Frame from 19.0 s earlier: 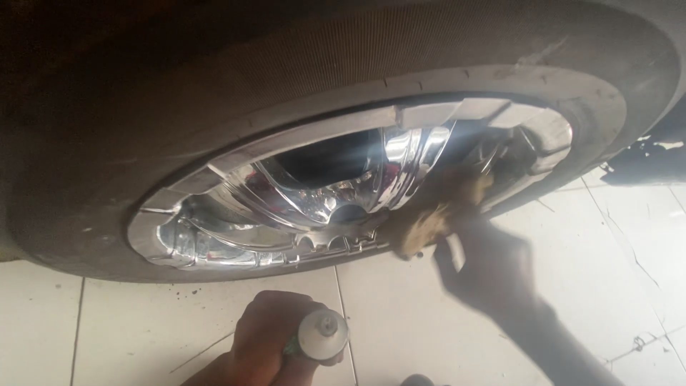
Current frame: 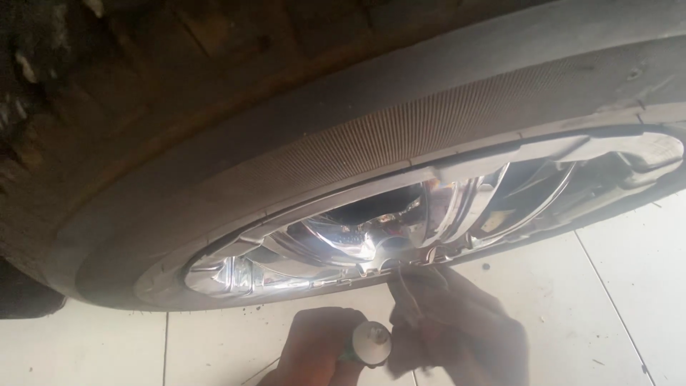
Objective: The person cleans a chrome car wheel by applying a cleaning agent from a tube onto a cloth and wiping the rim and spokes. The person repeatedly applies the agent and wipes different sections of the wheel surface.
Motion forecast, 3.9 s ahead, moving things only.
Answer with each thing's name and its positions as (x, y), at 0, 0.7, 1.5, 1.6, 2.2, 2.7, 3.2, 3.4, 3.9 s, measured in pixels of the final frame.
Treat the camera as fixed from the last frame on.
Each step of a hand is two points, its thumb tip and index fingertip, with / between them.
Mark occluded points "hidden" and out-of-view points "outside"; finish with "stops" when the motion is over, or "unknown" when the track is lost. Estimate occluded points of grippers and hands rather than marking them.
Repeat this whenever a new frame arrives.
green tube with white nozzle: (368, 346) (407, 325) (396, 327) (395, 328) (392, 334) (393, 327) (363, 330) (358, 327) (343, 329)
brown cleaning cloth: (416, 297) (441, 280) (427, 290) (427, 289) (422, 300) (424, 296) (474, 285) (482, 257) (463, 246)
left hand: (372, 347)/(371, 337) (390, 356)/(399, 338) (387, 347)/(399, 342) (386, 347)/(399, 340) (374, 351)/(385, 350) (373, 344)/(374, 358) (354, 353)/(359, 337) (353, 351)/(353, 335) (342, 345)/(336, 331)
right hand: (420, 315)/(415, 270) (403, 328)/(425, 255) (378, 332)/(396, 292) (376, 333)/(402, 290) (370, 345)/(409, 301) (421, 348)/(439, 338) (521, 287)/(506, 251) (551, 229)/(549, 192) (532, 194)/(490, 196)

